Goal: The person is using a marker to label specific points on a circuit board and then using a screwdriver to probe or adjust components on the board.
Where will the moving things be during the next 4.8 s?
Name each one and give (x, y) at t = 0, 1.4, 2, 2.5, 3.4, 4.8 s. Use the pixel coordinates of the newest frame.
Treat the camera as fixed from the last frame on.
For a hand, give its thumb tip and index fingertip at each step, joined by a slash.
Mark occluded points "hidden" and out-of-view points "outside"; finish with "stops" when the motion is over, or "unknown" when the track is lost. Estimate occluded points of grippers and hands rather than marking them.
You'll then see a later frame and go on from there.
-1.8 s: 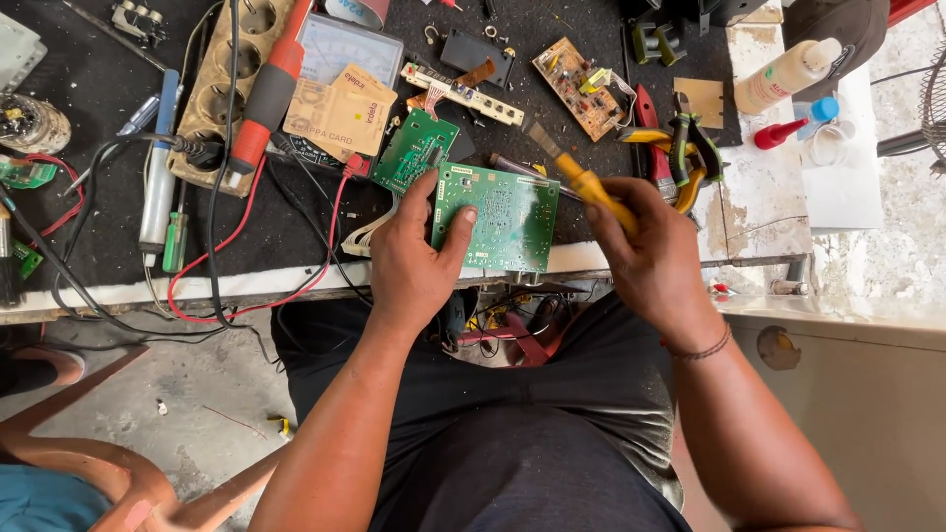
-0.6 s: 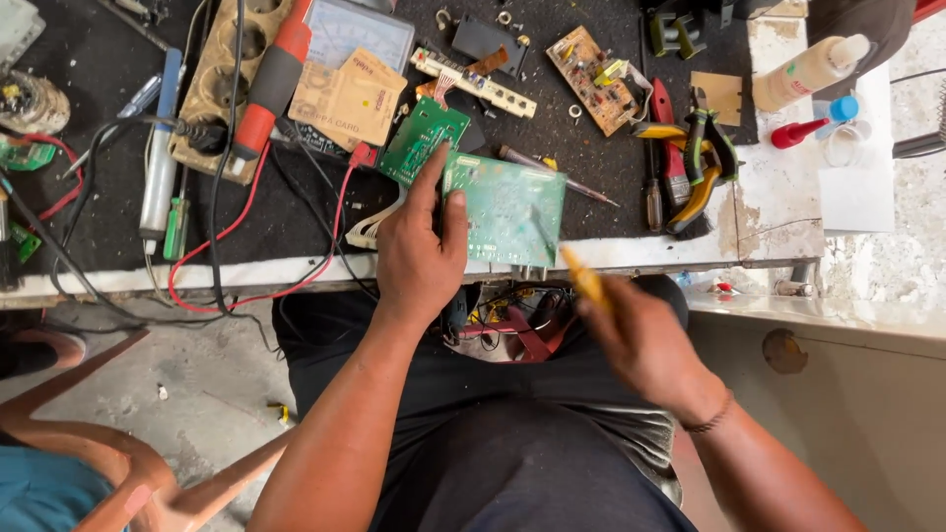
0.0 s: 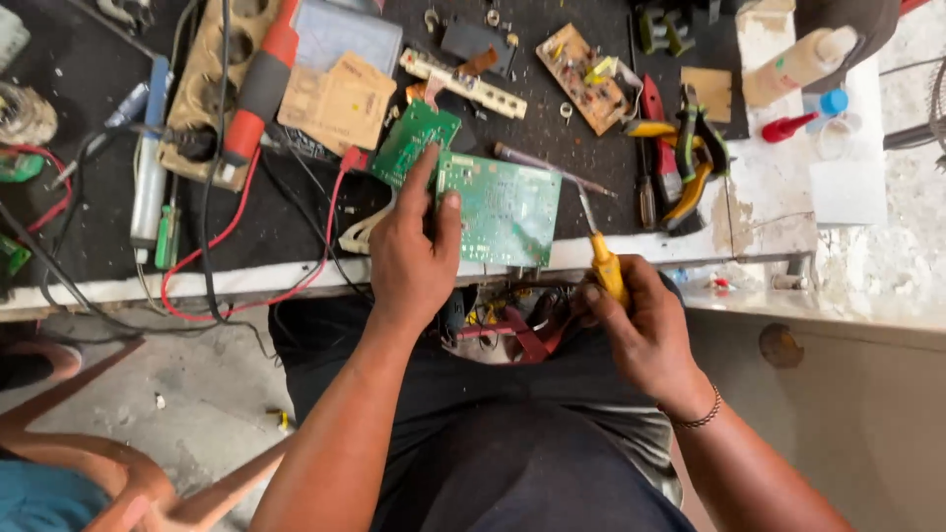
large green circuit board: (498, 211) (512, 199) (500, 178) (438, 168) (480, 188) (435, 175)
yellow-handled screwdriver: (605, 260) (596, 260) (587, 293) (610, 282) (574, 278) (585, 157)
left hand: (450, 205)/(435, 155) (472, 222)/(464, 195) (469, 227)/(453, 195) (443, 235)/(416, 186) (506, 251)/(493, 210) (450, 229)/(441, 199)
right hand: (590, 290)/(590, 275) (593, 295)/(588, 267) (593, 325)/(588, 293) (608, 318)/(615, 282) (575, 315)/(578, 280) (574, 202)/(574, 167)

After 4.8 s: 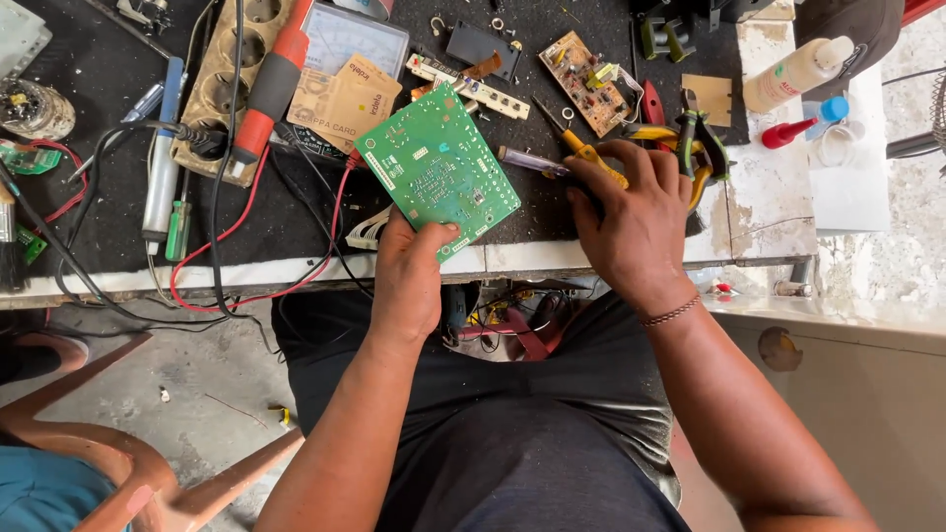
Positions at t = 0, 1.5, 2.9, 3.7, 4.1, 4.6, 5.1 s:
large green circuit board: (438, 170) (482, 187) (497, 173) stops
clear purple pen-like tester screwdriver: (545, 167) (611, 221) (609, 223) (602, 244) (595, 253) (586, 261) (604, 243)
left hand: (452, 223)/(443, 194) (477, 236)/(451, 179) (511, 251)/(479, 154) stops
right hand: (575, 198)/(575, 163) (562, 198)/(556, 188) (544, 207)/(552, 198) (535, 217)/(537, 214) (536, 219)/(537, 218) (533, 219)/(535, 223) (545, 213)/(548, 210)

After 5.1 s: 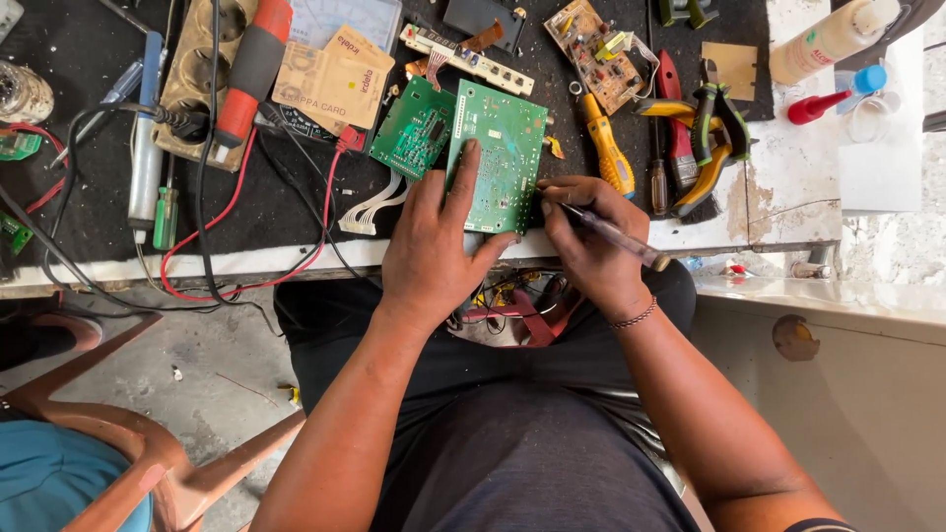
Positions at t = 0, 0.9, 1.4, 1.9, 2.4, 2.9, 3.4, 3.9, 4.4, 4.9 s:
large green circuit board: (495, 157) (495, 157) (494, 158) (495, 157) (492, 158) (498, 168) (504, 172) (525, 184) (525, 177) (524, 176)
clear purple pen-like tester screwdriver: (609, 232) (616, 237) (607, 242) (604, 260) (622, 241) (629, 232) (640, 228) (651, 225) (645, 229) (642, 245)
left hand: (516, 236)/(474, 139) (515, 236)/(474, 140) (518, 236)/(475, 141) (517, 235)/(475, 141) (522, 237)/(473, 141) (519, 251)/(461, 153) (518, 255)/(461, 153) (505, 270)/(499, 167) (497, 257)/(499, 170) (500, 255)/(499, 169)
right hand: (548, 200)/(550, 196) (547, 212)/(549, 212) (545, 211)/(545, 202) (529, 230)/(535, 232) (539, 227)/(540, 217) (551, 211)/(566, 183) (558, 220)/(568, 191) (546, 228)/(566, 197) (543, 218)/(571, 191) (543, 220)/(575, 196)

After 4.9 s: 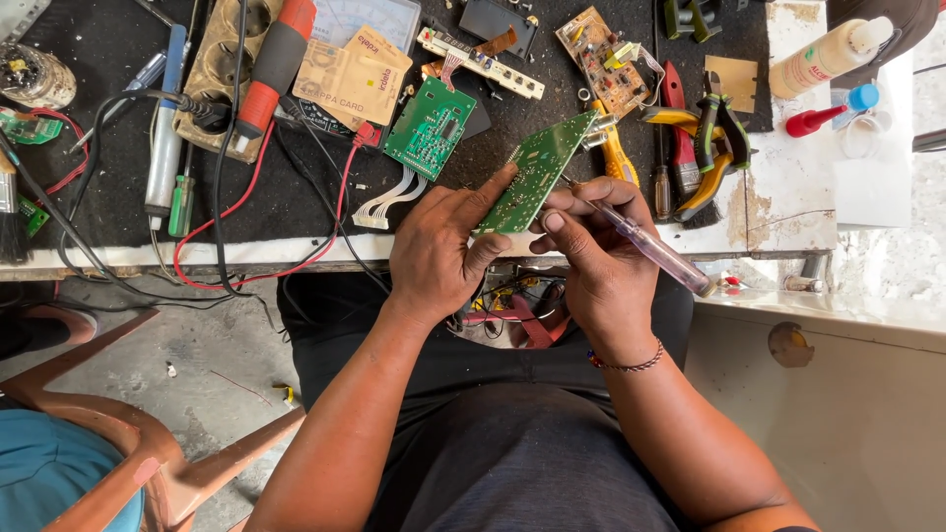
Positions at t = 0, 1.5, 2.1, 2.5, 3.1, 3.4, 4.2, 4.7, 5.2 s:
large green circuit board: (535, 174) (513, 143) (514, 153) (508, 149) (506, 158) (514, 157) (515, 161) (515, 159) (502, 167)
clear purple pen-like tester screwdriver: (647, 244) (651, 200) (645, 203) (645, 200) (644, 202) (645, 202) (641, 215) (644, 214) (637, 220)
left hand: (510, 250)/(510, 168) (523, 229)/(491, 151) (515, 257)/(484, 203) (476, 524)/(466, 515) (514, 208)/(470, 156) (509, 189)/(514, 172) (511, 193)/(515, 172) (512, 199)/(508, 171) (510, 209)/(510, 190)
right hand: (552, 218)/(583, 196) (568, 192)/(589, 174) (568, 198)/(587, 177) (569, 197)/(588, 174) (568, 208)/(587, 185) (576, 199)/(589, 182) (568, 195)/(590, 184) (571, 195)/(593, 187) (565, 195)/(586, 180)

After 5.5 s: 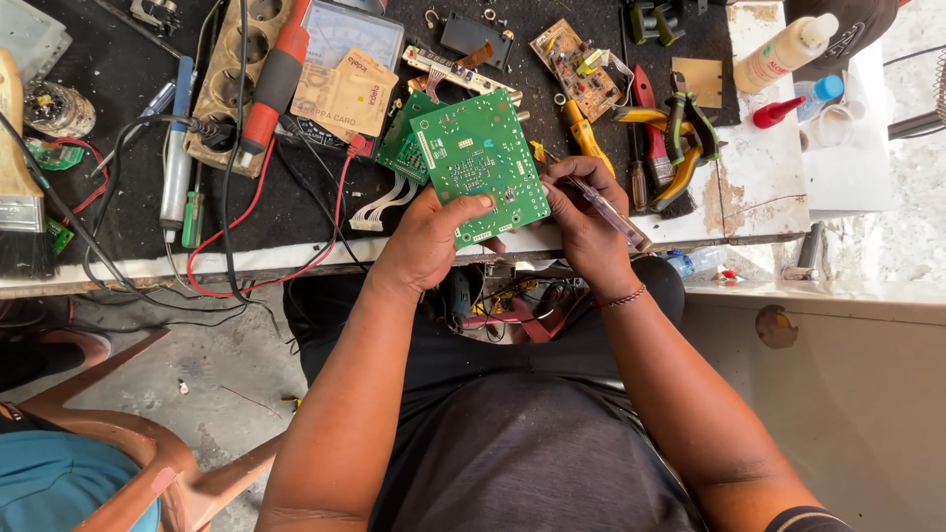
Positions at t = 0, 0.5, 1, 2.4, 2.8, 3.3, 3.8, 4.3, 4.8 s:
clear purple pen-like tester screwdriver: (606, 210) (618, 193) (568, 115) (535, 143) (622, 140) (602, 204) (589, 213) (591, 236) (579, 250)
left hand: (494, 196)/(499, 180) (471, 183)/(485, 163) (471, 186)/(494, 170) (465, 191)/(485, 174) (476, 197)/(487, 171) (505, 194)/(482, 169) (524, 211)/(503, 148) (530, 217)/(510, 163) (528, 219)/(510, 161)
right hand: (549, 186)/(563, 173) (572, 166)/(557, 148) (540, 162)/(556, 190) (533, 184)/(555, 184) (572, 170)/(581, 168) (544, 191)/(547, 175) (545, 203)/(545, 182) (534, 210)/(536, 198) (539, 214)/(531, 199)

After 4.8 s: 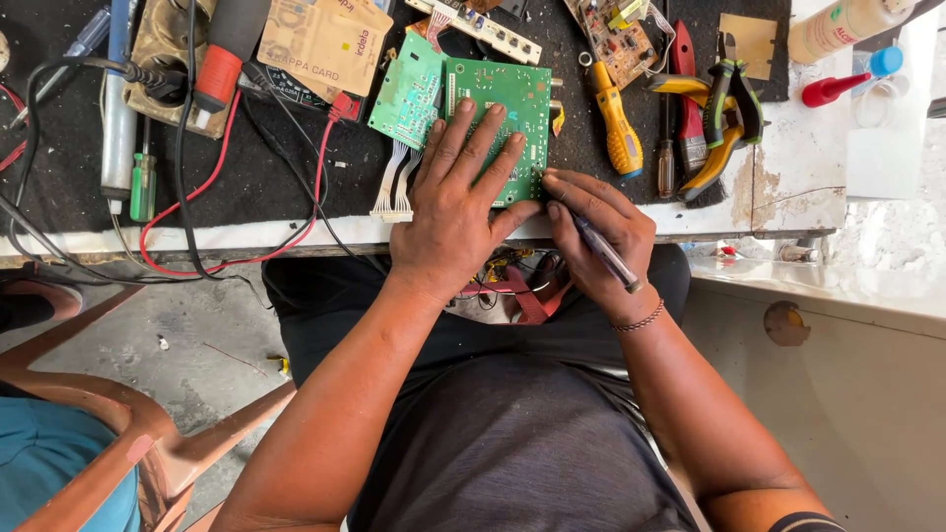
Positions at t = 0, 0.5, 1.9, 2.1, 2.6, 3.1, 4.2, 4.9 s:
clear purple pen-like tester screwdriver: (599, 247) (613, 234) (616, 234) (615, 222) (617, 242) (612, 220) (620, 239) (625, 231)
right hand: (555, 203)/(547, 184) (558, 194)/(552, 176) (551, 201)/(553, 203) (553, 190)/(553, 187) (546, 211)/(550, 213) (552, 189)/(553, 177) (549, 206)/(551, 206) (547, 198)/(551, 192)

